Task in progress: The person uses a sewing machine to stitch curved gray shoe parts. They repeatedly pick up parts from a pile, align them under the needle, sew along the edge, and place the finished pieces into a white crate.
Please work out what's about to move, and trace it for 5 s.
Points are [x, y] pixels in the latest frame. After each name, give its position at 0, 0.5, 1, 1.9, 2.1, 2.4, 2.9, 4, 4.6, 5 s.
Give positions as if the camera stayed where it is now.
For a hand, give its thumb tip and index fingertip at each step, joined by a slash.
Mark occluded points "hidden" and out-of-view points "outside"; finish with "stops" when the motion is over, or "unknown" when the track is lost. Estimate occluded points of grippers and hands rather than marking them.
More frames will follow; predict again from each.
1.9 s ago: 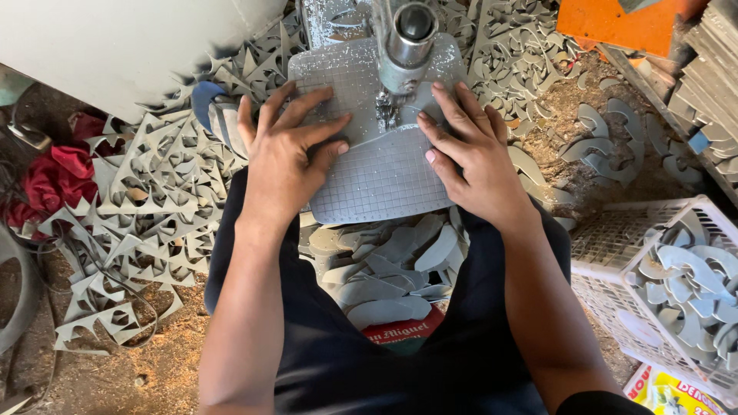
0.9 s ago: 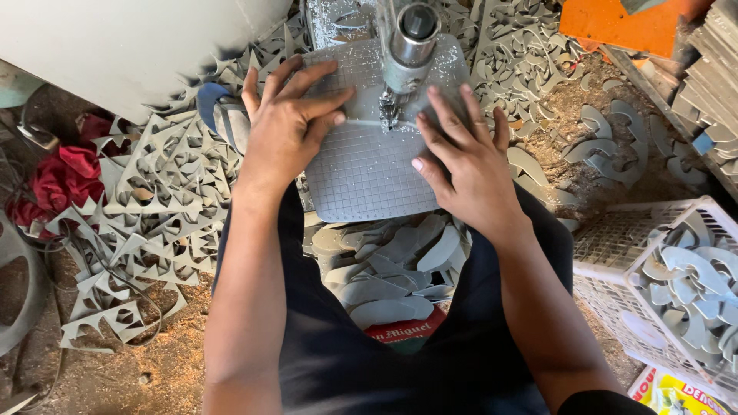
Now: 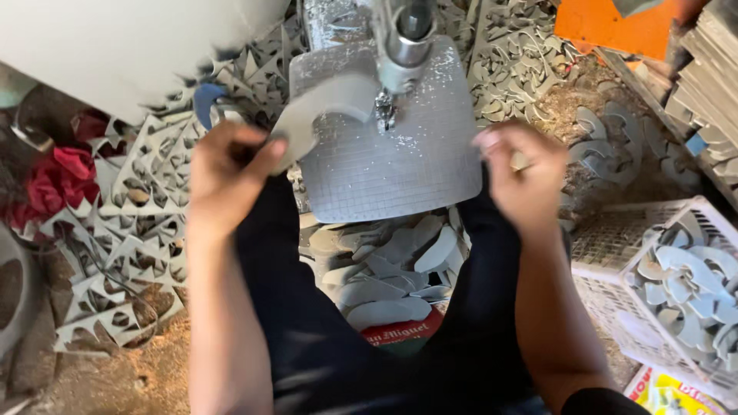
curved gray shoe part: [323, 101] [489, 141] [688, 266] stops
curved gray shoe part: hidden hidden hidden hidden [402, 266] [432, 193] [426, 167] [410, 189] [407, 165] [405, 159]
left hand: [283, 146]/[269, 145] [382, 187]/[370, 167] [369, 156]/[356, 150] [366, 151]/[355, 148] [367, 152]/[357, 146] [379, 169]/[370, 157] [369, 162]/[362, 149] [389, 190]/[373, 168] [390, 189]/[374, 153] [387, 179]/[371, 146]
right hand: [494, 133]/[486, 134] [560, 155]/[553, 138] [417, 244]/[411, 237] [398, 228]/[389, 213] [428, 243]/[421, 239] [470, 177]/[462, 176] [471, 179]/[475, 134] [429, 218]/[424, 174] [431, 195]/[429, 158] [426, 187]/[425, 150]

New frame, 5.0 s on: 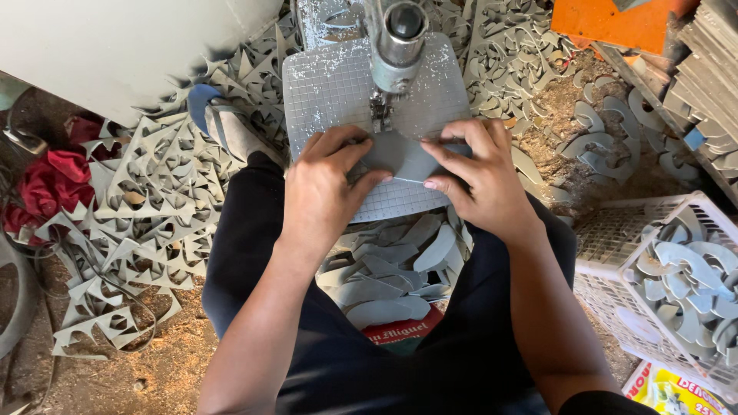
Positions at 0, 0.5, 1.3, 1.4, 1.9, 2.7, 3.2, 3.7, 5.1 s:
curved gray shoe part: [402, 158] [403, 156] [400, 154] [400, 154] [399, 153] [394, 148] [390, 145] [390, 143] [382, 137]
left hand: [386, 179]/[369, 145] [386, 175]/[369, 143] [379, 167]/[368, 135] [378, 167]/[367, 136] [374, 163]/[368, 134] [369, 154]/[369, 115] [365, 147]/[370, 111] [362, 145]/[370, 106] [375, 149]/[352, 98]
right hand: [424, 185]/[423, 149] [424, 183]/[424, 144] [417, 181]/[425, 142] [416, 181]/[424, 142] [411, 178]/[423, 139] [406, 173]/[419, 134] [399, 172]/[416, 133] [395, 169]/[414, 130] [380, 157]/[410, 127]

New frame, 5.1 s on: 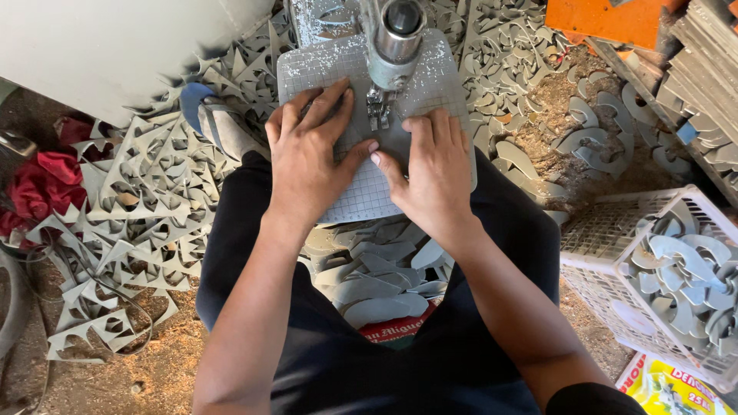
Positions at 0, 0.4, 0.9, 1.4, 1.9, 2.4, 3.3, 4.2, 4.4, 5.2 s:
curved gray shoe part: [378, 136] [374, 130] [369, 123] [364, 127] [377, 155] [373, 145] [366, 150] [378, 156] [374, 144] [364, 141]
left hand: [371, 148]/[347, 96] [367, 145]/[352, 90] [366, 137]/[361, 83] [367, 136]/[352, 83] [397, 182]/[356, 112] [386, 179]/[361, 109] [363, 170]/[371, 104] [380, 176]/[357, 125] [371, 166]/[357, 123] [362, 150]/[354, 116]
right hand: [376, 156]/[406, 126] [372, 153]/[403, 125] [368, 146]/[401, 125] [375, 173]/[403, 122] [390, 198]/[408, 137] [383, 195]/[413, 101] [350, 182]/[417, 109] [400, 178]/[417, 125] [403, 179]/[416, 128] [405, 185]/[410, 142]

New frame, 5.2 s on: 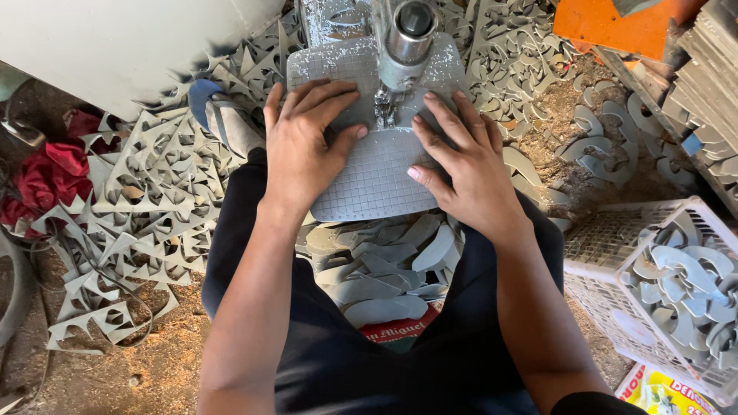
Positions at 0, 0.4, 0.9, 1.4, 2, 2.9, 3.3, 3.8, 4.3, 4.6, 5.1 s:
curved gray shoe part: [367, 113] [363, 106] [356, 93] [340, 88] [404, 177] [665, 266] stops
curved gray shoe part: hidden hidden hidden hidden hidden hidden hidden hidden [411, 289] [419, 177] [411, 171]
left hand: [364, 133]/[357, 95] [363, 126]/[352, 91] [361, 108]/[349, 74] [332, 113]/[303, 99] [355, 191]/[344, 186] [362, 152]/[351, 148] [361, 152]/[351, 150] [362, 154]/[352, 149] [360, 157]/[352, 151] [369, 173]/[361, 156] [372, 184]/[370, 157]
right hand: [410, 172]/[417, 126] [409, 176]/[414, 131] [401, 171]/[409, 125] [505, 132]/[545, 89] [452, 177]/[446, 154] [406, 225]/[405, 195] [406, 208]/[396, 181] [411, 220]/[404, 187] [448, 248]/[432, 242] [477, 152]/[469, 142] [433, 194]/[438, 154]

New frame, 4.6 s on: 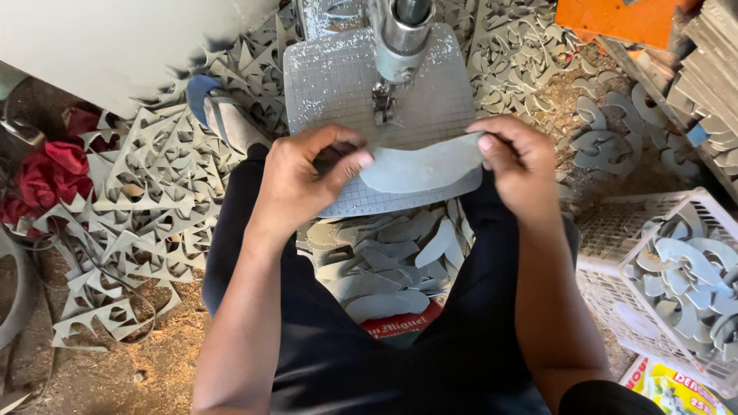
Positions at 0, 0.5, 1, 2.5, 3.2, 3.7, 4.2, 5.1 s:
curved gray shoe part: [422, 167] [414, 160] [412, 154] [404, 153] [400, 149] [398, 146] [394, 142] [393, 141]
left hand: [370, 162]/[361, 145] [373, 174]/[370, 146] [381, 174]/[371, 139] [371, 161]/[371, 125] [369, 155]/[371, 119] [368, 149]/[371, 112] [367, 141]/[372, 103] [379, 151]/[354, 100]
right hand: [483, 140]/[474, 130] [437, 185]/[442, 142] [431, 183]/[438, 140] [417, 179]/[438, 147] [412, 175]/[437, 143] [407, 174]/[435, 143] [405, 172]/[433, 143] [394, 163]/[432, 139]

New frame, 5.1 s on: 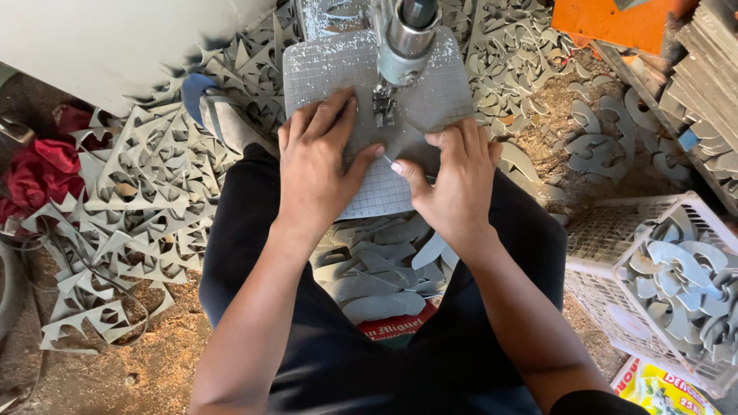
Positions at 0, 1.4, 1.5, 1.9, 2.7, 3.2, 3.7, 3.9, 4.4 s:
curved gray shoe part: [392, 143] [382, 132] [382, 132] [381, 132] [383, 147] [377, 139] [369, 133] stops
left hand: [377, 153]/[353, 102] [379, 142]/[356, 79] [379, 142]/[358, 78] [377, 141]/[355, 81] [398, 172]/[358, 100] [389, 173]/[362, 93] [381, 169]/[366, 87] [380, 164]/[368, 85] [382, 157]/[375, 82]
right hand: [393, 165]/[431, 140] [379, 155]/[418, 142] [378, 154]/[418, 141] [375, 153]/[418, 140] [407, 195]/[420, 140] [400, 199]/[424, 108] [395, 196]/[427, 109] [379, 193]/[421, 98] [625, 119]/[627, 102]

